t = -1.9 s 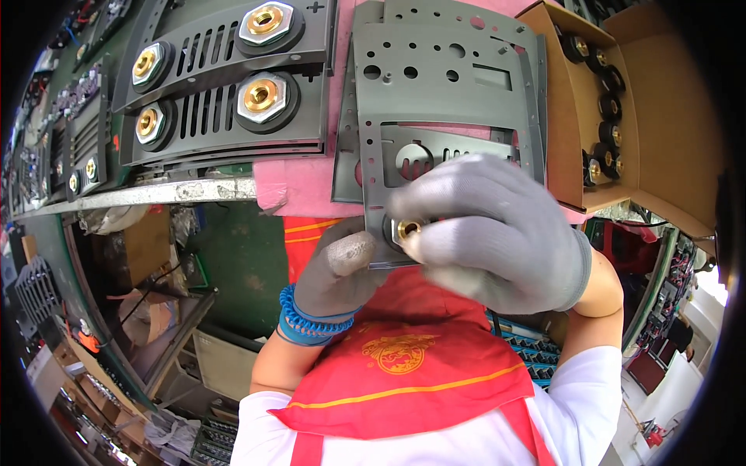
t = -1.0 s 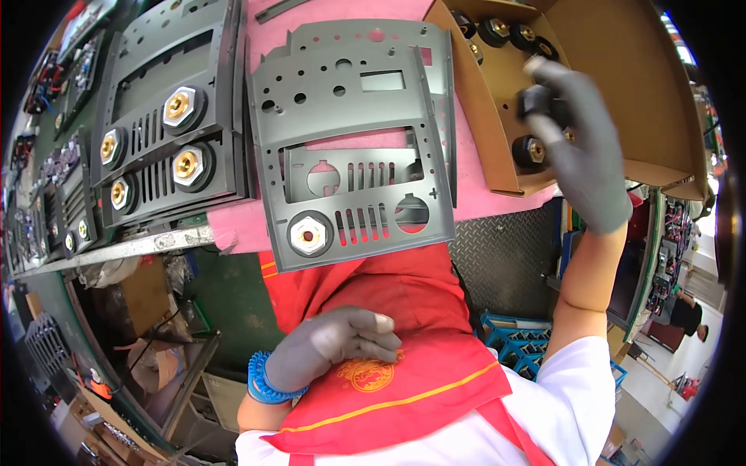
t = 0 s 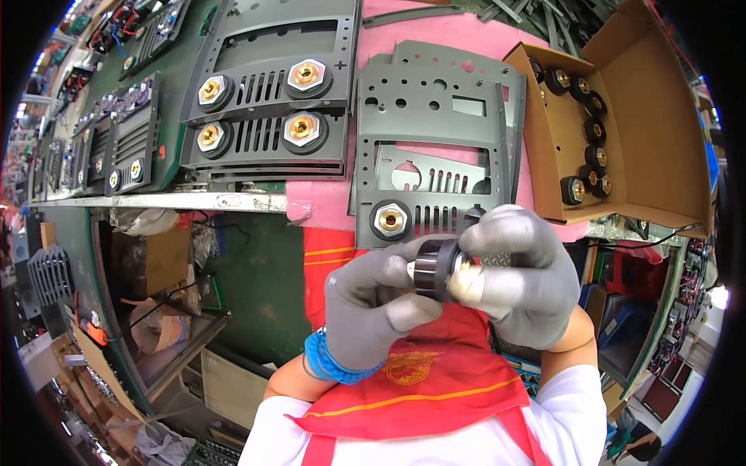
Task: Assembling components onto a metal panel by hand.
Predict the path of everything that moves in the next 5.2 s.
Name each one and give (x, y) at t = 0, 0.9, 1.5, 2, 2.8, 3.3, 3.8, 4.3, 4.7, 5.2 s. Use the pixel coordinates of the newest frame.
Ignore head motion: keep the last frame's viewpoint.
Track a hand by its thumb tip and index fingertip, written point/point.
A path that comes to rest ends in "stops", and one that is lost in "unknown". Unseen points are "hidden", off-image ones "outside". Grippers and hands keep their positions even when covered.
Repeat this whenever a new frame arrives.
grey perforated metal panel: (429, 140) (429, 140) (429, 140) (439, 177) (436, 165) (441, 155) stops
silver hex nut with black ring: (390, 220) (390, 220) (390, 220) (377, 253) (369, 222) (372, 204) (377, 208) (376, 210) (378, 210) (381, 206)
black and brass socket: (434, 269) (417, 298) (427, 291) (459, 275) (456, 255) hidden hidden hidden (474, 242) (484, 250)
silver hex nut with black ring: (459, 273) (442, 310) (475, 258) (453, 214) (459, 217) (458, 240) (464, 240) stops
left hand: (425, 310)/(424, 279) (392, 329)/(411, 285) (403, 294)/(427, 281) (433, 263)/(450, 223) (439, 285)/(448, 237) (435, 256)/(449, 210) (445, 255)/(458, 219) (445, 257)/(458, 222) (448, 261)/(459, 209) (449, 257)/(460, 219)
right hand: (457, 312)/(449, 280) (488, 249)/(508, 211) (473, 270)/(481, 245) (459, 240)/(466, 218) (471, 252)/(478, 225) (481, 269)/(473, 244) (485, 264)/(486, 240) (476, 279)/(486, 238) (479, 268)/(500, 232) (480, 262)/(478, 243)

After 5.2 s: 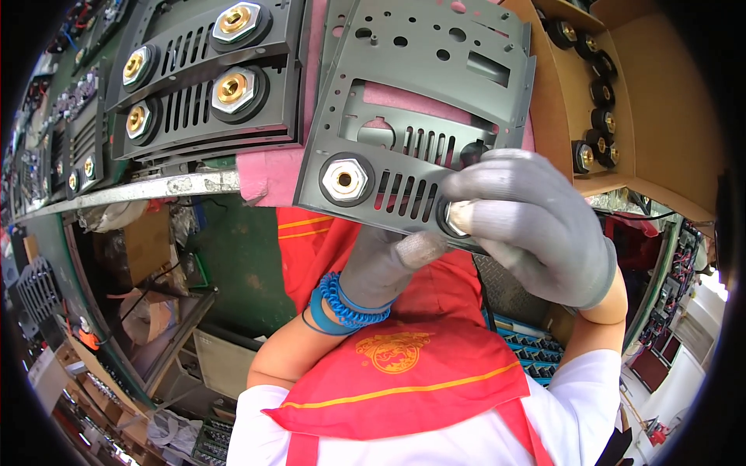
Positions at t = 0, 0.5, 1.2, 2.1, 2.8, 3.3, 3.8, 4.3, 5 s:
grey perforated metal panel: (422, 108) (441, 107) (204, 14) (204, 24) stops
grey perforated metal panel: (417, 134) (417, 134) (417, 134) (417, 134) (424, 121) (428, 114) stops
silver hex nut with black ring: (346, 179) (372, 203) (101, 122) (111, 115) stops
black and brass socket: (479, 231) (497, 249) hidden (205, 83) stops
silver hex nut with black ring: (457, 217) (490, 245) hidden (210, 84) stops
black and brass socket: hidden hidden hidden (603, 121) (587, 109) (487, 219) (426, 253) (379, 270) (363, 291)
silver hex nut with black ring: hidden hidden hidden hidden (586, 109) (552, 149) (451, 247) (407, 273) (375, 309)
left hand: (436, 238)/(449, 188) (479, 290)/(482, 229) (72, 140)/(95, 105) (86, 197)/(80, 162) (413, 252)/(420, 230) (491, 273)/(488, 230) (439, 307)/(421, 263) (396, 324)/(379, 264) (310, 311)/(361, 257)
right hand: (475, 249)/(473, 226) (484, 273)/(484, 186) (219, 90)/(161, 69) (614, 125)/(607, 94) (587, 122)/(599, 90) (536, 249)/(469, 158) (460, 259)/(450, 209) (409, 302)/(406, 283) (458, 274)/(439, 248)

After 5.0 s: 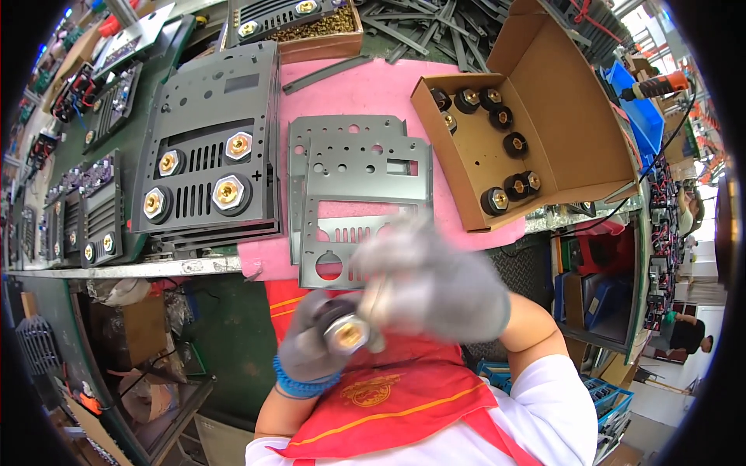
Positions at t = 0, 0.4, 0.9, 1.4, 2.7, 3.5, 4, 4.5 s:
black and brass socket: (338, 324) (326, 320) (332, 311) (348, 285) (350, 273) (359, 272) (349, 270) (327, 275)
silver hex nut with black ring: (347, 334) (334, 330) (342, 310) (370, 247) (342, 271) (348, 269) (346, 269) (327, 273)
left hand: (302, 341)/(333, 300) (304, 346)/(317, 302) (315, 324)/(340, 305) (319, 301)/(346, 274) (317, 288)/(362, 261) (326, 285)/(371, 264) (318, 287)/(361, 263) (280, 292)/(332, 273)
right hand: (394, 295)/(369, 274) (384, 274)/(382, 251) (356, 341)/(350, 314) (385, 267)/(387, 246) (381, 289)/(359, 266) (373, 291)/(369, 262) (382, 289)/(372, 276) (472, 126)/(465, 99)

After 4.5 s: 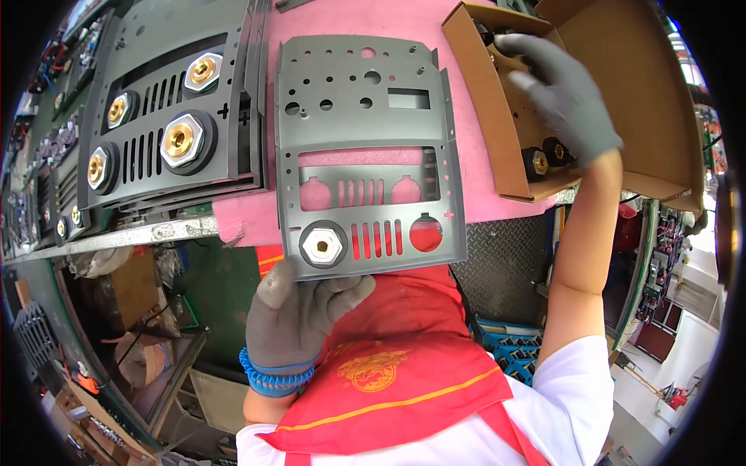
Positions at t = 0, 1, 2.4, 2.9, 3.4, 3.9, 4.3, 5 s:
grey perforated metal panel: (366, 151) (355, 146) (355, 146) (363, 148) (370, 175) (368, 175) (371, 168) (375, 166)
black and brass socket: (322, 246) (318, 237) (318, 237) (317, 233) (317, 256) (312, 250) (327, 243) (334, 234)
silver hex nut with black ring: (322, 245) (318, 236) (318, 236) (317, 233) (318, 255) (313, 250) (327, 243) (334, 234)
black and brass socket: hidden (421, 254) (373, 296) (410, 256) (420, 258) (423, 253) (433, 248) (446, 242)
silver hex nut with black ring: hidden (442, 245) (396, 301) (414, 133) (401, 180) (417, 253) (422, 252) (428, 247)
left hand: (262, 266)/(328, 235) (431, 303)/(414, 265) (352, 318)/(381, 292) (381, 254)/(404, 222) (377, 274)/(409, 227) (354, 245)/(399, 217) (386, 249)/(397, 230) (396, 260)/(399, 228)
right hand: (510, 68)/(503, 36) (441, 266)/(429, 210) (400, 339)/(397, 311) (421, 162)/(427, 144) (411, 207)/(415, 184) (445, 284)/(431, 254) (454, 272)/(444, 256) (448, 287)/(452, 251)

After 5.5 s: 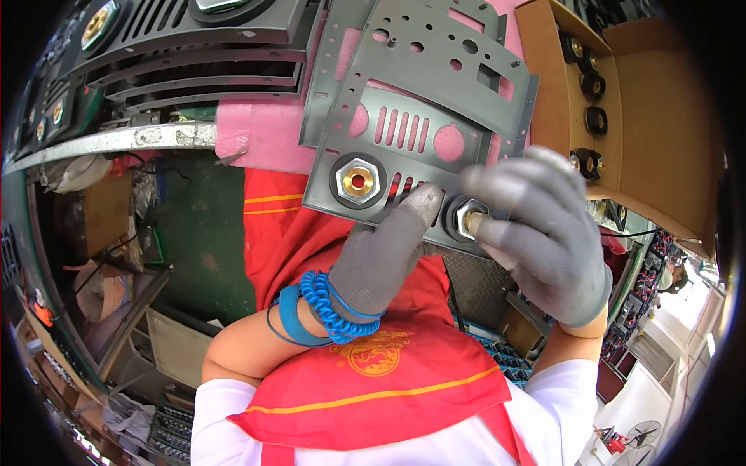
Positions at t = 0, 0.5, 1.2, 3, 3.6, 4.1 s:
grey perforated metal panel: (429, 113) (426, 112) (421, 113) (452, 108) hidden outside
black and brass socket: (358, 181) (354, 180) (341, 183) (379, 204) hidden hidden
silver hex nut with black ring: (358, 181) (354, 180) (341, 183) (377, 203) hidden hidden
left hand: (416, 230)/(426, 188) (414, 240)/(429, 197) (409, 240)/(425, 196) (447, 227)/(457, 217) unknown
right hand: (469, 258)/(485, 217) (485, 289)/(527, 253) (478, 267)/(477, 242) (495, 273)/(477, 246) unknown

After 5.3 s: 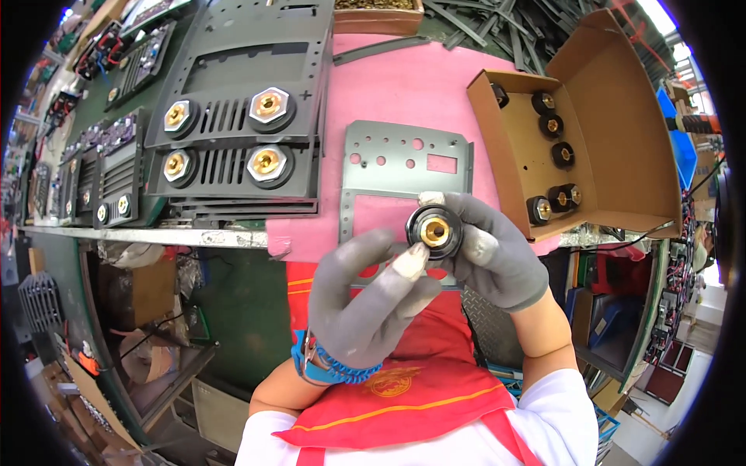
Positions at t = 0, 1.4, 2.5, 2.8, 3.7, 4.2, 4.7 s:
grey perforated metal panel: (406, 192) (406, 192) (396, 222) (395, 223) (405, 203) stops
black and brass socket: (435, 231) (378, 291) (386, 294) (384, 296) (400, 273) (393, 271) (387, 277)
silver hex nut with black ring: hidden (396, 297) (421, 261) (422, 258) (389, 276) (380, 274) (381, 276)
left hand: (433, 285)/(413, 252) (344, 306)/(379, 276) (356, 303)/(388, 277) (337, 302)/(393, 282) (357, 278)/(406, 261) (349, 277)/(404, 257) (349, 284)/(399, 261)
right hand: (474, 228)/(423, 201) (415, 319)/(409, 290) (431, 283)/(429, 262) (432, 284)/(436, 263) (418, 293)/(407, 278) (410, 288)/(394, 271) (409, 288)/(397, 276)

